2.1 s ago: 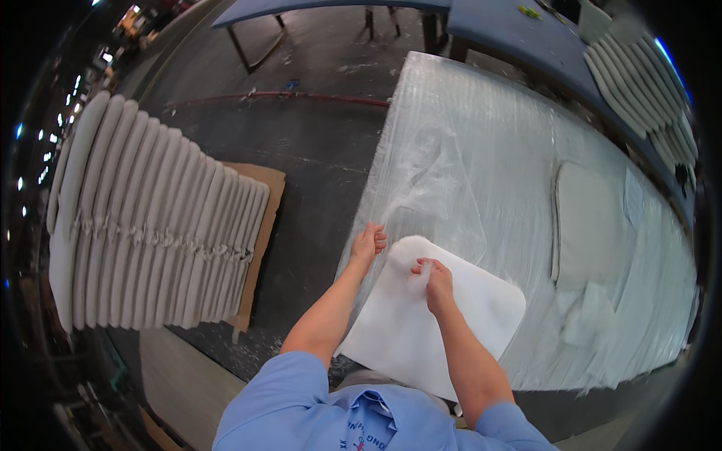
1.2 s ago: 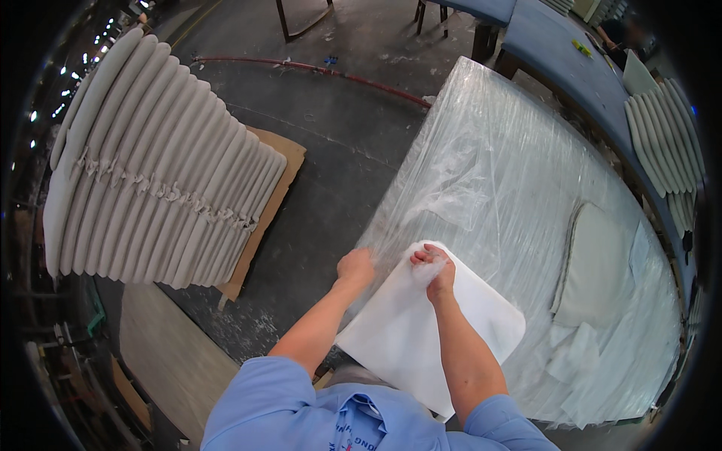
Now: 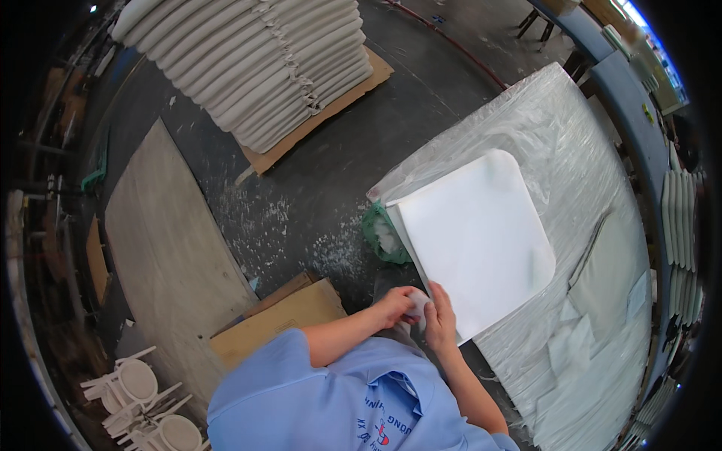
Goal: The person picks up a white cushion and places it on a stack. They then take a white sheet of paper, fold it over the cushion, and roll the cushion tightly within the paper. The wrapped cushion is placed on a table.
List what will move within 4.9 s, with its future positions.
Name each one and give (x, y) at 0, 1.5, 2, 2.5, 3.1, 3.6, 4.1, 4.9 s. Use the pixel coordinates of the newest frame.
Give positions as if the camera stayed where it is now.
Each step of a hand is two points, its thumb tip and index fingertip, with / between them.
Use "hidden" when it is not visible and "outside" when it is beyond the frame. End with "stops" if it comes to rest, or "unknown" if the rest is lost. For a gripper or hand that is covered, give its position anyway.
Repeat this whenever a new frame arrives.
white batting sheet: (578, 415) (578, 415) (578, 415) (586, 413) (604, 444) outside outside (529, 393)
white foam seat cushion: (474, 242) (467, 241) (463, 228) (473, 212) stops
left hand: (416, 299)/(422, 289) (466, 167)/(463, 165) (500, 175)/(502, 151) (460, 317)/(453, 305) (529, 339)/(524, 327) (548, 403)/(545, 399) (526, 440)/(527, 443) (523, 292)/(525, 285)
right hand: (430, 300)/(435, 284) (453, 282)/(473, 267) (517, 356)/(513, 354) (541, 397)/(540, 397) outside (505, 430)/(506, 426) (486, 450)/(488, 446) (557, 405)/(560, 397)

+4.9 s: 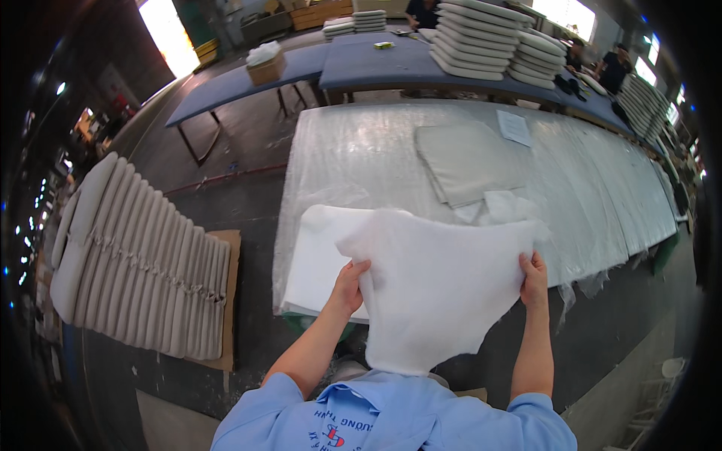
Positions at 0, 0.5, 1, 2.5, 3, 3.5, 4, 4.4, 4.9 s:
white batting sheet: (438, 288) (349, 242) (355, 230) (356, 245) stops
left hand: (370, 259)/(375, 253) (285, 209)/(291, 206) (308, 195)/(310, 197) (295, 266)/(297, 274) (285, 264)/(287, 271) (303, 246)/(300, 248) (309, 224)/(307, 236) (291, 226)/(290, 237) (299, 232)/(299, 241)
right hand: (522, 253)/(518, 247) (435, 197)/(435, 197) (427, 195)/(430, 199) (429, 276)/(431, 286) (437, 278)/(438, 288) (424, 251)/(435, 255) (421, 234)/(425, 248) (438, 239)/(438, 252) (436, 240)/(437, 255)

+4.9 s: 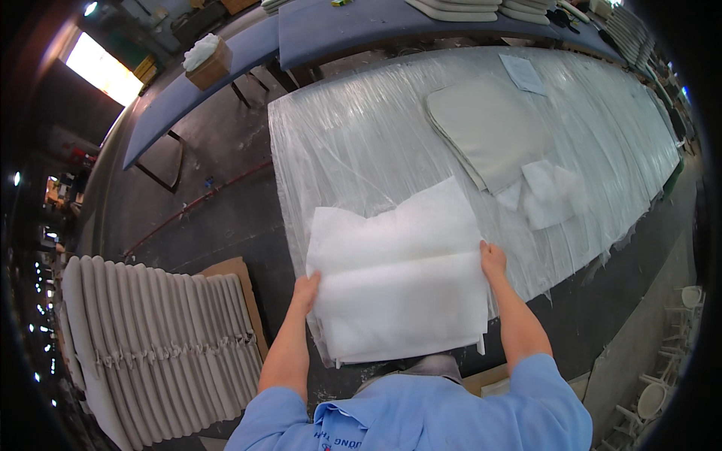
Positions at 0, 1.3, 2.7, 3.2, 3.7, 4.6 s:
left hand: (319, 268)/(321, 274) (288, 225)/(288, 234) (282, 214)/(283, 225) (324, 283)/(316, 289) (331, 312)/(337, 310) (317, 317)/(319, 323)
right hand: (482, 238)/(484, 252) (483, 199)/(486, 210) (481, 181)/(482, 192) (479, 248)/(482, 253) (491, 292)/(491, 296) (495, 296)/(495, 302)

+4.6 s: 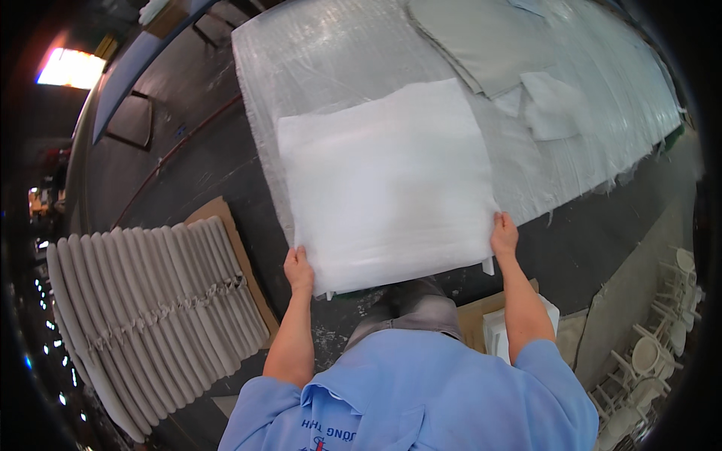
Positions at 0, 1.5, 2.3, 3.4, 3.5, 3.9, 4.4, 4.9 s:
left hand: (300, 244)/(304, 251) (317, 243)/(319, 247) (319, 251)/(331, 258) (295, 257)/(297, 259) (286, 238)/(291, 239) (291, 198)/(296, 204) (287, 203)/(290, 210) (287, 203)/(290, 209)
right hand: (497, 210)/(497, 217) (478, 213)/(478, 216) (492, 199)/(473, 210) (499, 190)/(501, 195) (494, 171)/(494, 174) (478, 153)/(471, 160) (486, 156)/(484, 166) (482, 156)/(482, 167)

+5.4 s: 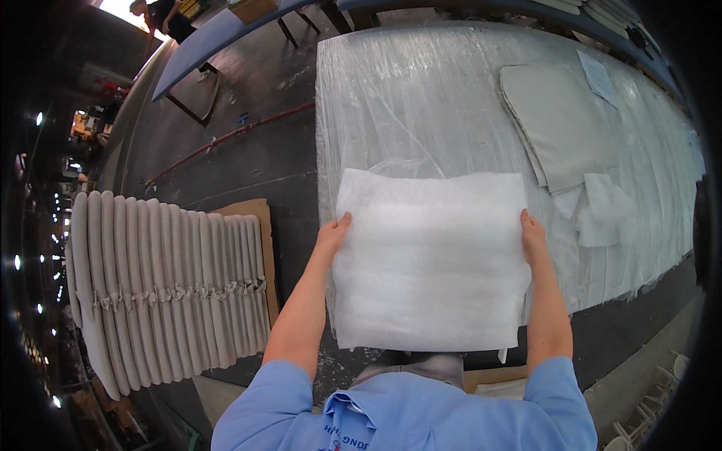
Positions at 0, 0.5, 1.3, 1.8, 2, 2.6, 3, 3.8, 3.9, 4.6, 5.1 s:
left hand: (343, 211)/(348, 227) (343, 216)/(340, 224) (349, 254)/(350, 256) (314, 255)/(313, 255) (355, 279)/(349, 272) (360, 257)/(366, 263) (359, 248)/(368, 254) (350, 297)/(353, 308) (352, 305)/(357, 311) (350, 303)/(349, 305) (348, 305)/(350, 300)
right hand: (525, 208)/(516, 219) (526, 209)/(522, 214) (526, 266)/(519, 275) (551, 271)/(549, 273) (521, 282)/(527, 276) (525, 257)/(511, 261) (528, 257)/(516, 266) (539, 292)/(529, 293) (532, 300)/(525, 299) (516, 309)/(514, 310) (513, 309)/(513, 304)

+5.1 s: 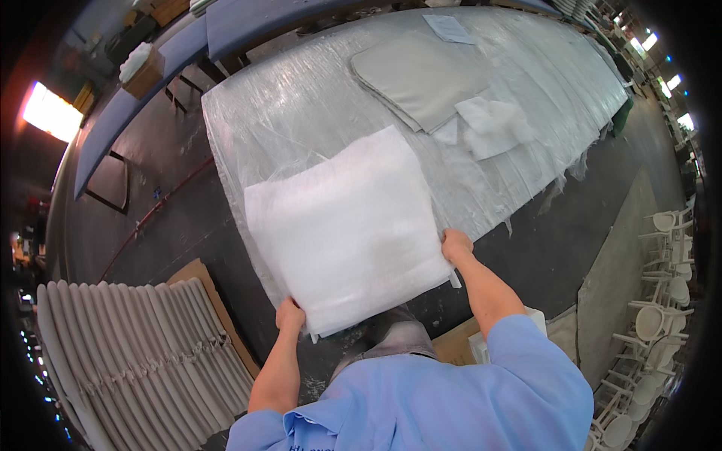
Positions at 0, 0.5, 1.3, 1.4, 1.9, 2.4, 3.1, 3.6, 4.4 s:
left hand: (297, 308)/(297, 304) (296, 304)/(307, 305) (302, 306)/(312, 311) (294, 311)/(300, 317) (285, 270)/(292, 275) (267, 261)/(268, 267) (249, 241)/(265, 246) (270, 224)/(274, 233) (264, 229)/(264, 237)
right hand: (446, 241)/(445, 239) (445, 234)/(444, 246) (444, 241)/(445, 254) (446, 235)/(452, 246) (425, 202)/(423, 216) (432, 182)/(434, 195) (417, 162)/(415, 175) (407, 171)/(412, 179) (398, 170)/(407, 175)

